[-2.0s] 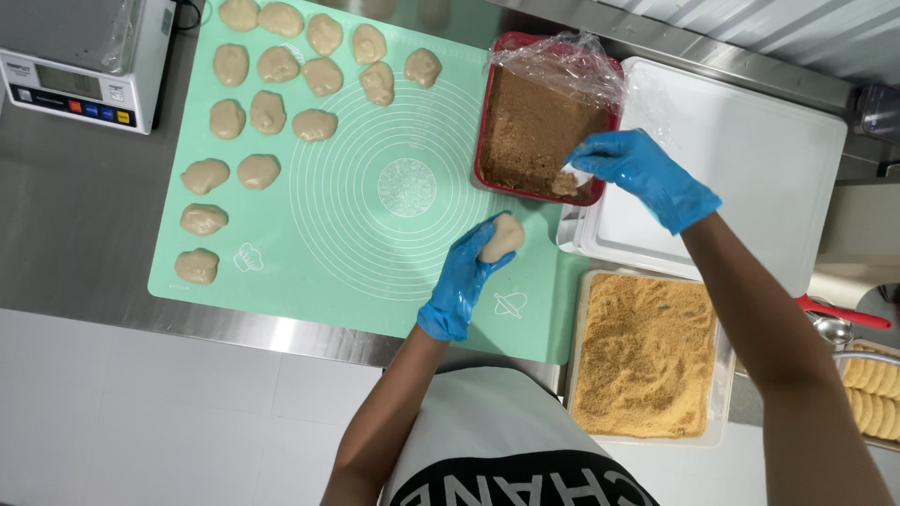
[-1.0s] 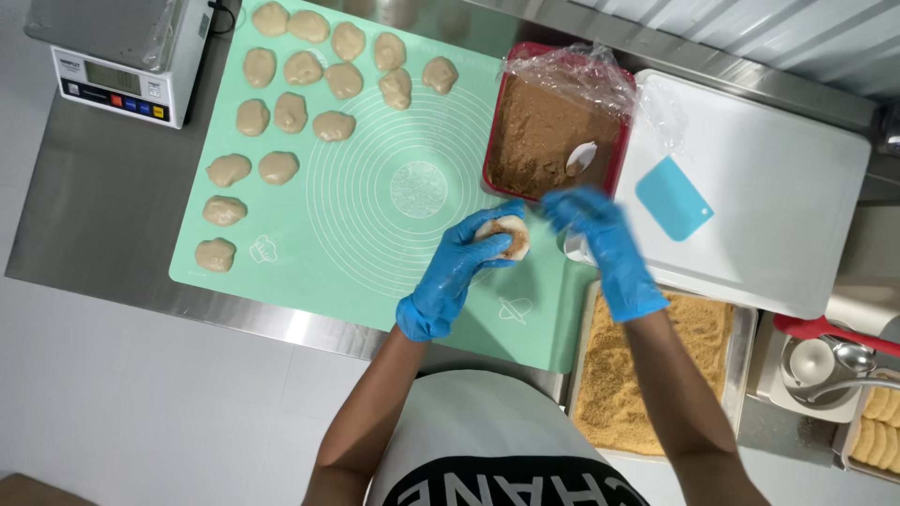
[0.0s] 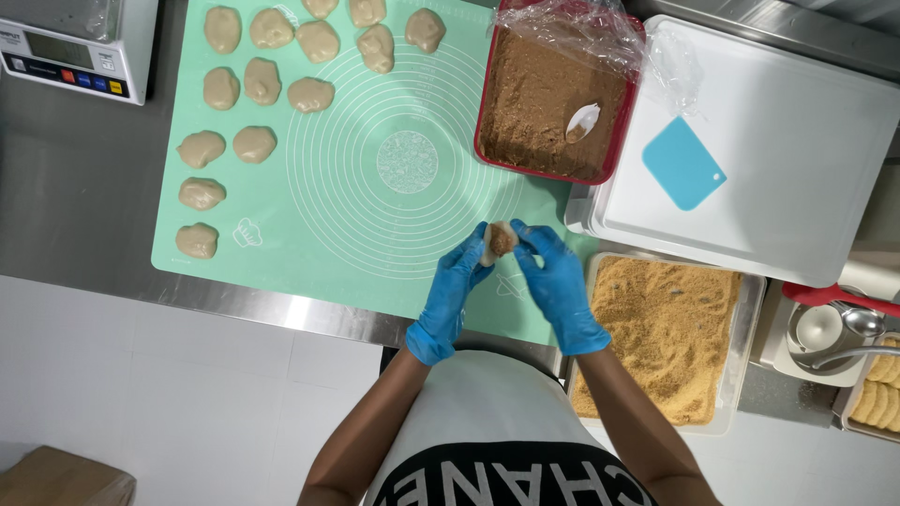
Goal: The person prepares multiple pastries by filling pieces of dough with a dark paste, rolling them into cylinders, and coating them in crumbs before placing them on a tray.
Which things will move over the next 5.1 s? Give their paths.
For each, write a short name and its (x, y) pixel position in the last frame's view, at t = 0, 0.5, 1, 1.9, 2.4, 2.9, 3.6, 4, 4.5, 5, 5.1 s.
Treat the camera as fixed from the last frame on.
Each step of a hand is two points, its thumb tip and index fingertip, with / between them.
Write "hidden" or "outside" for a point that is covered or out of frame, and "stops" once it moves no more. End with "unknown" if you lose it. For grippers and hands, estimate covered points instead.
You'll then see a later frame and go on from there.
oblong pastry dough piece: (498, 242) (482, 252) (485, 258) (488, 242) (521, 253) (479, 254) (462, 263) (460, 259) (459, 264) (468, 256) (472, 248)
left hand: (478, 244)/(486, 229) (459, 244)/(472, 230) (472, 243)/(474, 222) (475, 235)/(492, 219) (509, 275)/(514, 227) (465, 257)/(465, 244) (452, 263)/(444, 258) (444, 254)/(446, 240) (447, 274)/(460, 250) (440, 263)/(466, 249) (441, 262)/(465, 248)
right hand: (515, 250)/(516, 226) (504, 268)/(505, 246) (502, 276)/(506, 257) (510, 278)/(496, 262) (517, 267)/(530, 243) (487, 266)/(489, 248) (480, 264)/(488, 260) (480, 260)/(484, 241) (472, 273)/(465, 246) (478, 266)/(470, 246) (483, 264)/(477, 241)

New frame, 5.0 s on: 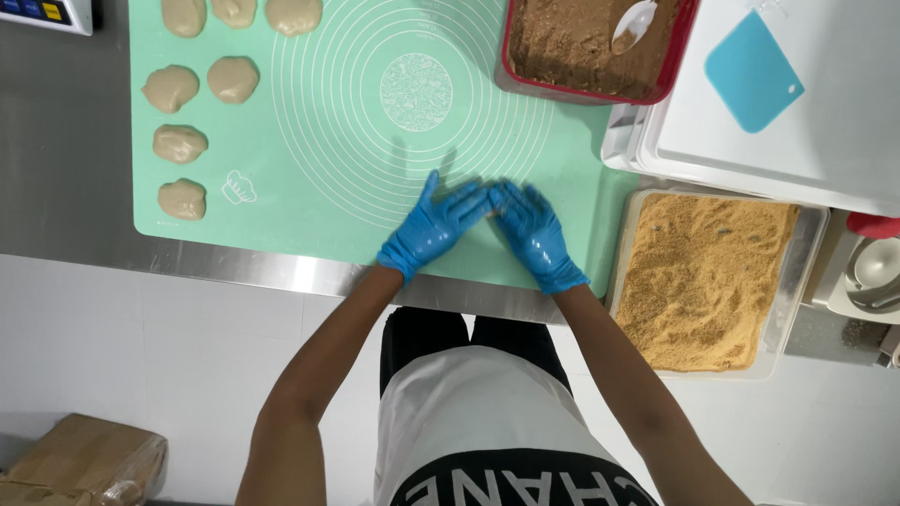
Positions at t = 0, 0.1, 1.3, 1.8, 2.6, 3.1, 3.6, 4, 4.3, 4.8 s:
oblong pastry dough piece: (492, 205) (498, 195) (500, 198) (523, 205) (534, 241) (532, 195) (533, 208) stops
left hand: (459, 213)/(490, 196) (460, 213)/(489, 195) (495, 193)/(506, 185) (517, 212)/(523, 194) (531, 229)/(543, 223) (507, 185)/(527, 153) (507, 185)/(541, 167) (512, 200)/(540, 172) (509, 197)/(544, 173) (520, 205)/(538, 176)
right hand: (504, 216)/(496, 194) (509, 214)/(505, 187) (519, 192)/(518, 181) (536, 207)/(540, 200) (552, 228)/(558, 219) (538, 235)/(568, 208) (541, 230)/(559, 226) (541, 230)/(550, 214) (562, 229)/(557, 215) (559, 230)/(548, 208)

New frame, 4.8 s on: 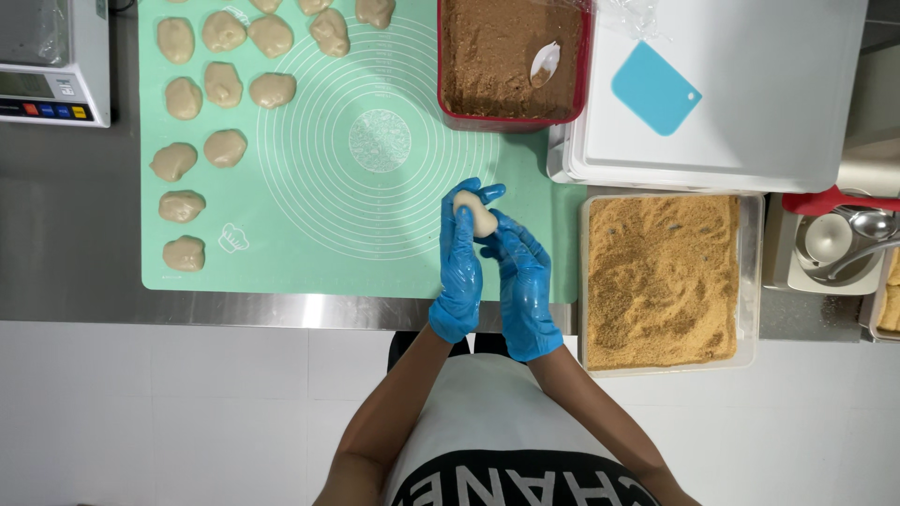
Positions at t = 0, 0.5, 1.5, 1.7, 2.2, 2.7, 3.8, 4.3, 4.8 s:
oblong pastry dough piece: (475, 214) (467, 217) hidden hidden (445, 241) (475, 249) (639, 286) (641, 283) (643, 279)
left hand: (463, 210)/(479, 188) (461, 220)/(452, 190) (456, 252)/(475, 229) (457, 251)/(479, 233) (401, 224)/(398, 194) (466, 268)/(454, 234) (620, 245)/(614, 242) (616, 277)/(608, 259) (640, 297)/(637, 262)
right hand: (507, 233)/(496, 217) (479, 243)/(484, 204) (518, 237)/(524, 207) (522, 243)/(529, 211) (498, 235)/(496, 211) (486, 260)/(487, 231) (657, 251)/(639, 239) (693, 279)/(674, 263) (661, 303)/(658, 269)

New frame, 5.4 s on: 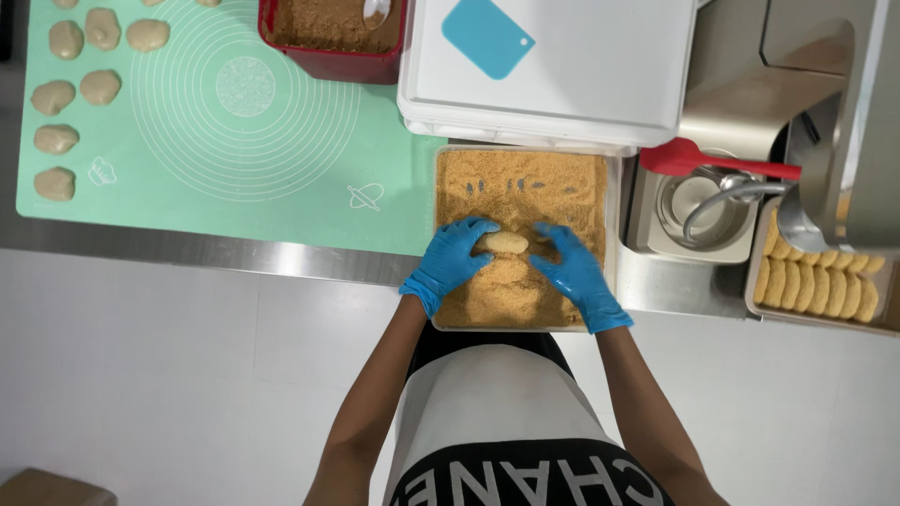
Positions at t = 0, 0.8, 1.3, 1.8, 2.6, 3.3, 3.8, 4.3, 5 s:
oblong pastry dough piece: (503, 243) (512, 245) (508, 252) (504, 247) (506, 244) (521, 256) (533, 257) (532, 274) (532, 270)
left hand: (500, 260)/(501, 231) (507, 255)/(501, 233) (499, 259)/(499, 232) (487, 240)/(497, 224) (495, 248)/(501, 210) (496, 248)/(507, 224) (503, 245)/(516, 218) (511, 255)/(530, 230) (511, 251)/(541, 235)
right hand: (524, 267)/(536, 232) (518, 267)/(521, 229) (514, 264)/(519, 238) (517, 248)/(509, 227) (519, 254)/(520, 220) (545, 257)/(546, 226) (551, 261)/(566, 225) (540, 276)/(552, 255) (580, 267)/(589, 247)

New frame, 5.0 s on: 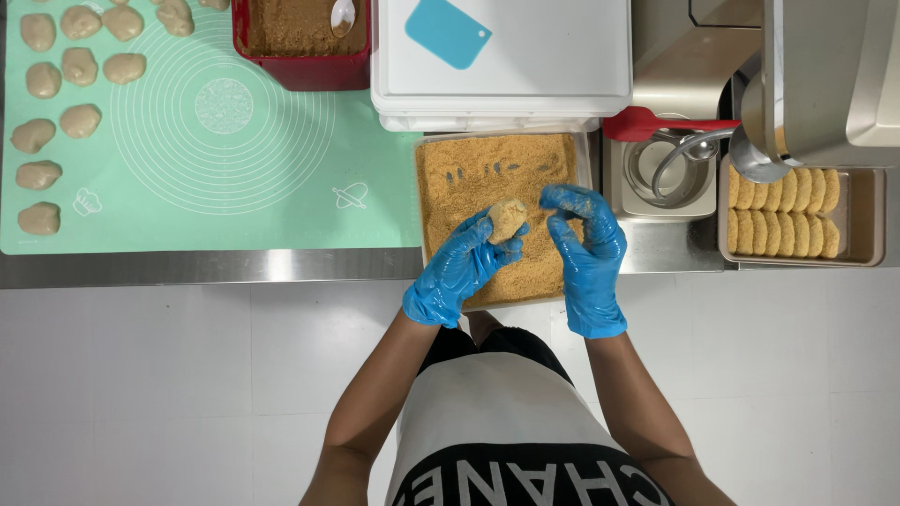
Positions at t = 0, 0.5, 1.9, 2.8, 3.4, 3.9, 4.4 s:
oblong pastry dough piece: (506, 219) (520, 218) (881, 217) (836, 229) hidden hidden hidden
pale dough piece: (39, 218) (39, 218) (39, 218) (39, 218) (39, 218) (8, 226) (183, 170)
left hand: (489, 223)/(515, 208) (488, 229)/(490, 194) (747, 232)/(749, 218) (545, 270)/(533, 273) (198, 265)/(203, 252) (46, 226)/(41, 230) (206, 194)/(198, 178)
right hand: (551, 221)/(557, 201) (542, 229)/(538, 205) (764, 247)/(772, 231) (559, 271)/(558, 276) (422, 247)/(411, 226) (237, 220)/(223, 196) (189, 134)/(181, 104)

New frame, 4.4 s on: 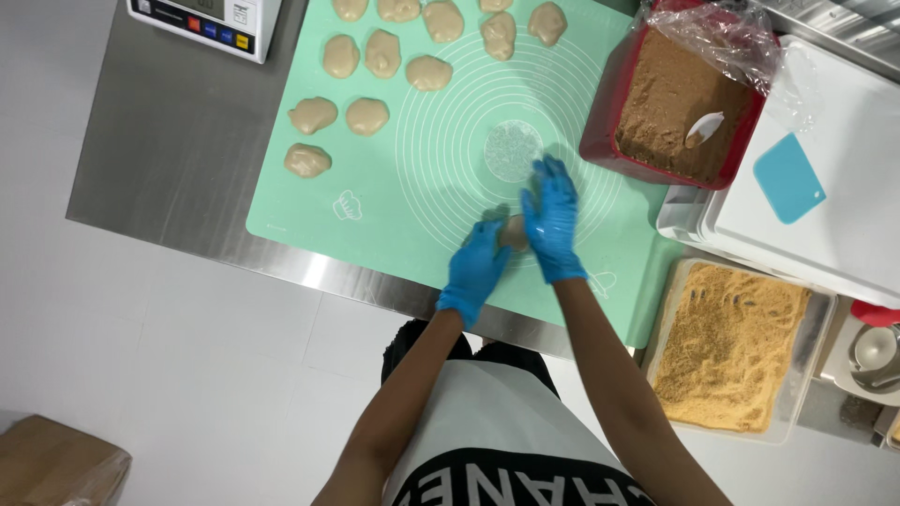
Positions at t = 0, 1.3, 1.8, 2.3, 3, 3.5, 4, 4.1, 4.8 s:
pale dough piece: (515, 233) (571, 248) (505, 261) (550, 237) (639, 211) (663, 235) (665, 232) (655, 229) (638, 235)
small white spoon: (705, 128) (705, 128) (684, 135) (669, 143) (692, 168) (677, 223) (710, 148) stops
left hand: (505, 248)/(497, 226) (584, 245)/(587, 217) (504, 266)/(502, 253) (523, 230)/(539, 221) (603, 196)/(627, 195) (623, 204)/(654, 209) (625, 209)/(639, 203) (627, 213)/(637, 201) (602, 221)/(617, 220)
right hand: (524, 192)/(533, 162) (580, 248)/(578, 225) (695, 127)/(701, 118) (677, 144)/(679, 137) (706, 166)/(704, 158) (687, 227)/(715, 232) (731, 163)/(757, 140) (677, 195)/(669, 183) (651, 220)/(630, 214)

